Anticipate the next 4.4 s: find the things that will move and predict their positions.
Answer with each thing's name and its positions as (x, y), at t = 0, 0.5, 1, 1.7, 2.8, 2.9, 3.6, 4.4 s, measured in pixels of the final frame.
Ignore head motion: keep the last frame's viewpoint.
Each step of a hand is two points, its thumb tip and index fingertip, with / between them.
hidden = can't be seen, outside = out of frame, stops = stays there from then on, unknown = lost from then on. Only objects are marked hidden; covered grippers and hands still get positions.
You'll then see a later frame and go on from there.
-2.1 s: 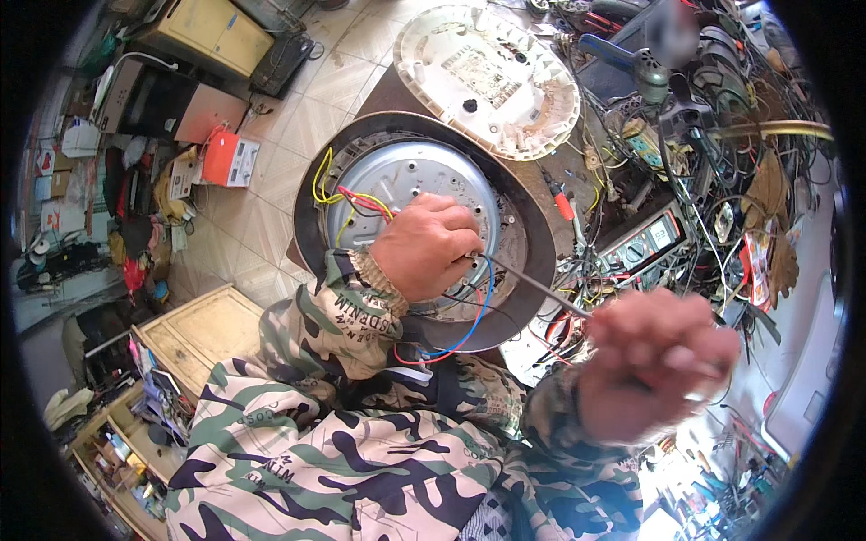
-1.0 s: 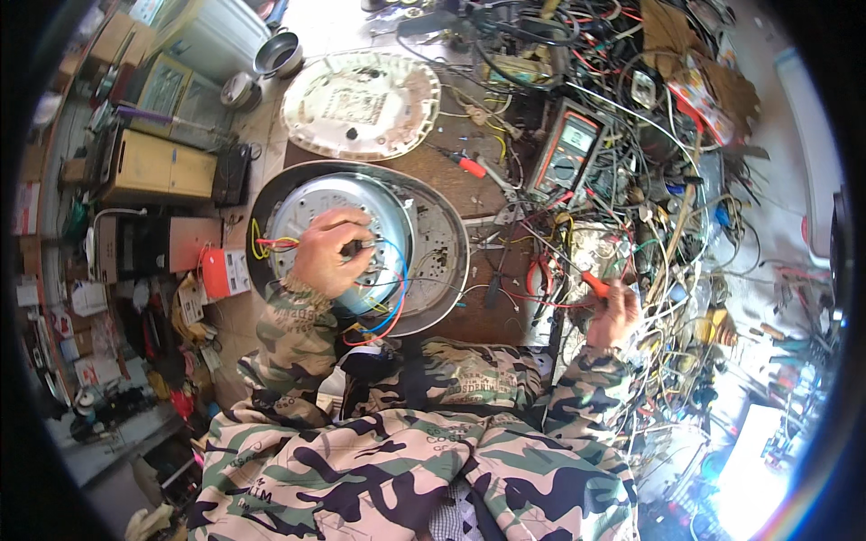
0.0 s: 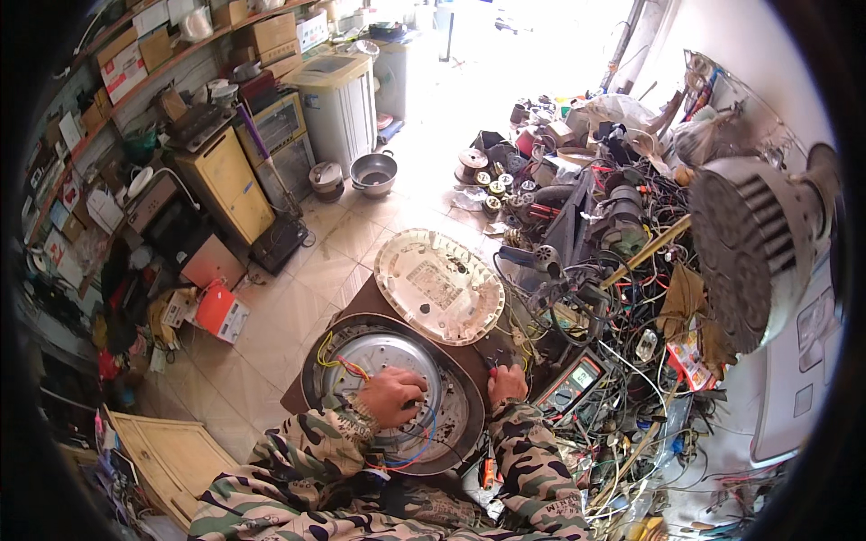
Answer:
red and black screwdriver: (492, 368) (512, 426) (462, 422) (451, 418) (405, 375) (404, 376) (410, 371) (413, 376)
left hand: (416, 409)/(419, 400) (421, 405)/(424, 397) (423, 408)/(426, 399) (422, 407)/(425, 399) (425, 415)/(422, 412) (424, 415)/(422, 412) (420, 421)/(424, 415) (421, 426)/(422, 419)
right hand: (492, 378)/(500, 376) (525, 427)/(539, 418) (476, 427)/(493, 416) (468, 422)/(477, 407) (470, 394)/(457, 418) (470, 395)/(456, 418) (470, 402)/(460, 422) (470, 412)/(467, 427)

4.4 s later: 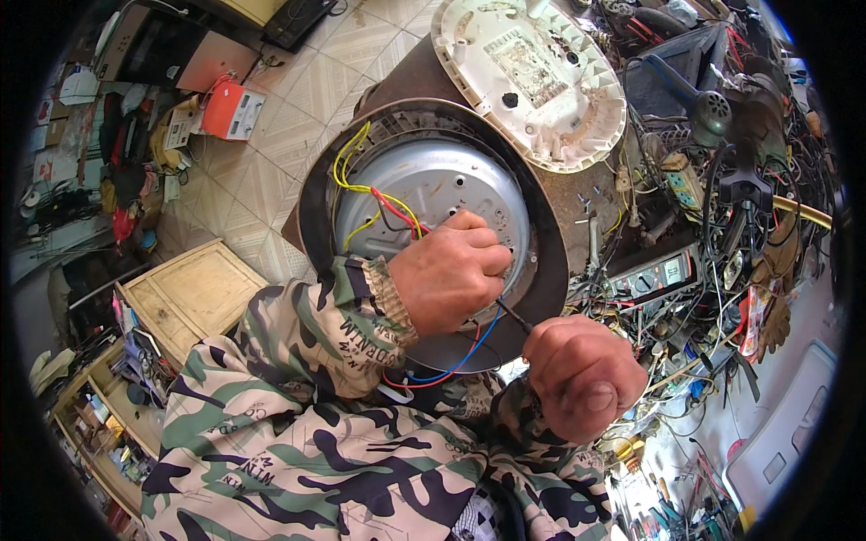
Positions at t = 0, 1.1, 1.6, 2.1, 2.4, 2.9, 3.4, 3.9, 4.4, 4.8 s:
red and black screwdriver: (524, 325) (644, 423) (519, 365) hidden hidden hidden hidden (486, 398) (487, 385) (487, 382)
red-handled pliers: (559, 333) (559, 333) (559, 333) (563, 323) (568, 335) (547, 443) (464, 425) (374, 326) (425, 304) (355, 188)
black and white wired connector: hidden hidden (448, 262) (426, 253) (414, 279) stops
left hand: (478, 304)/(482, 293) (474, 289)/(485, 286) (458, 275)/(479, 264) (442, 261)/(467, 247) (398, 283)/(411, 272) (467, 437)/(495, 391) (433, 413)/(457, 399) (353, 328)/(388, 294) (397, 302)/(420, 275) (335, 202)/(359, 173)
right hand: (596, 393)/(569, 389) (675, 405)/(665, 406) (514, 359)/(518, 360) (554, 322)/(566, 325) (559, 333)/(567, 338) (537, 434)/(537, 429) (438, 414)/(456, 399) (464, 387)/(469, 382) (463, 374)/(470, 371) (467, 371)/(472, 367)

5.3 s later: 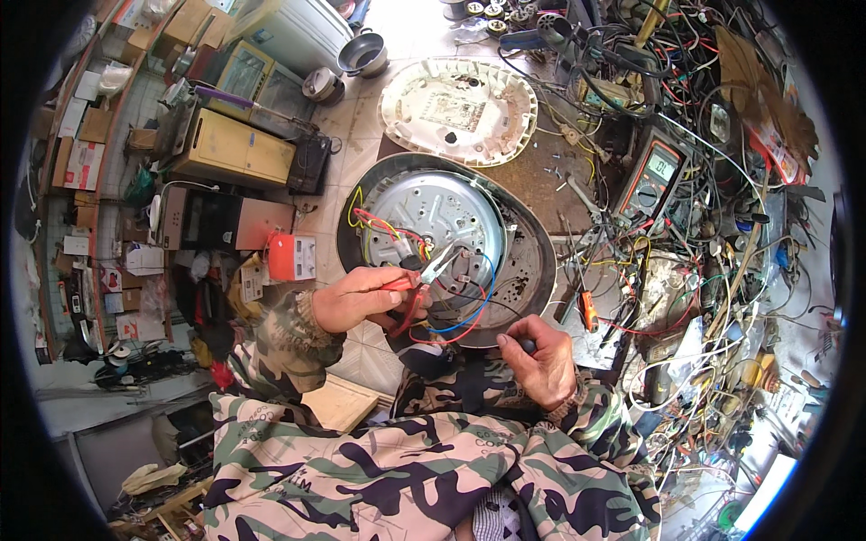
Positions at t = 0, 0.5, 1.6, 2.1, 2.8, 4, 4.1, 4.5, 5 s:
red and black screwdriver: (526, 346) hidden hidden hidden hidden (515, 244) (513, 246) hidden hidden
red-handled pliers: (421, 281) (433, 277) (438, 262) (444, 256) (447, 255) (435, 265) stops
left hand: (399, 296)/(421, 287) (408, 289)/(432, 283) (421, 258)/(431, 244) (420, 267)/(441, 228) (455, 301)/(447, 216) (456, 269)/(438, 238) (453, 268)/(439, 237) (462, 266)/(443, 231) (473, 265)/(448, 242)
right hand: (500, 341)/(508, 339) (432, 341)/(413, 309) (427, 317)/(424, 287) (437, 301)/(438, 275) (441, 306)/(443, 280) (538, 207)/(510, 236) (535, 208)/(508, 238) (495, 226)/(487, 246) (454, 251)/(453, 263)

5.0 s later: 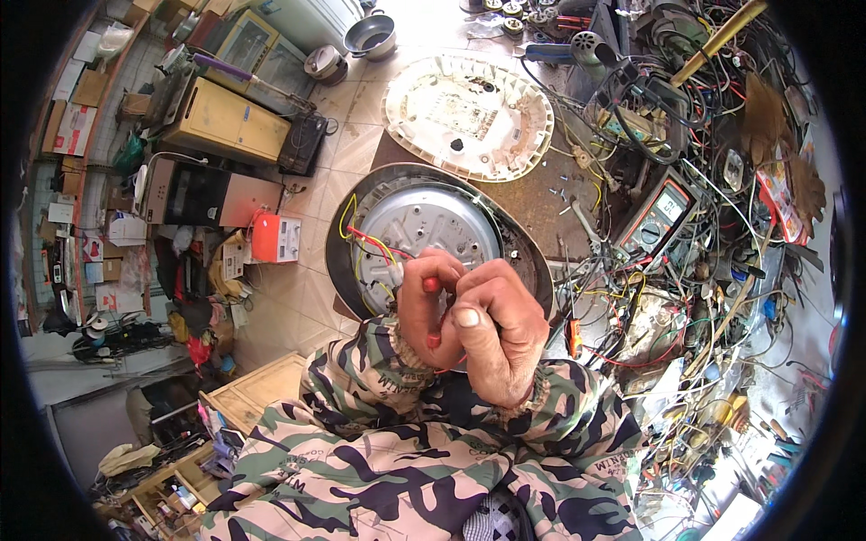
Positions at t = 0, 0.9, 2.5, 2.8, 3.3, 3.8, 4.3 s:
red-handled pliers: (434, 306) (457, 310) (454, 320) (453, 316) (446, 323) (447, 317) (443, 268)
left hand: (473, 302)/(449, 274) (485, 337)/(474, 280) (481, 338)/(479, 286) (479, 332)/(479, 283) (476, 328)/(464, 310) (467, 334)/(462, 303) (446, 281)/(454, 245)
right hand: (461, 304)/(457, 310) (505, 336)/(484, 343) (494, 338)/(487, 357) (489, 345)/(482, 356) (482, 359)/(467, 356) (466, 367)/(472, 364) (468, 329)/(482, 305)

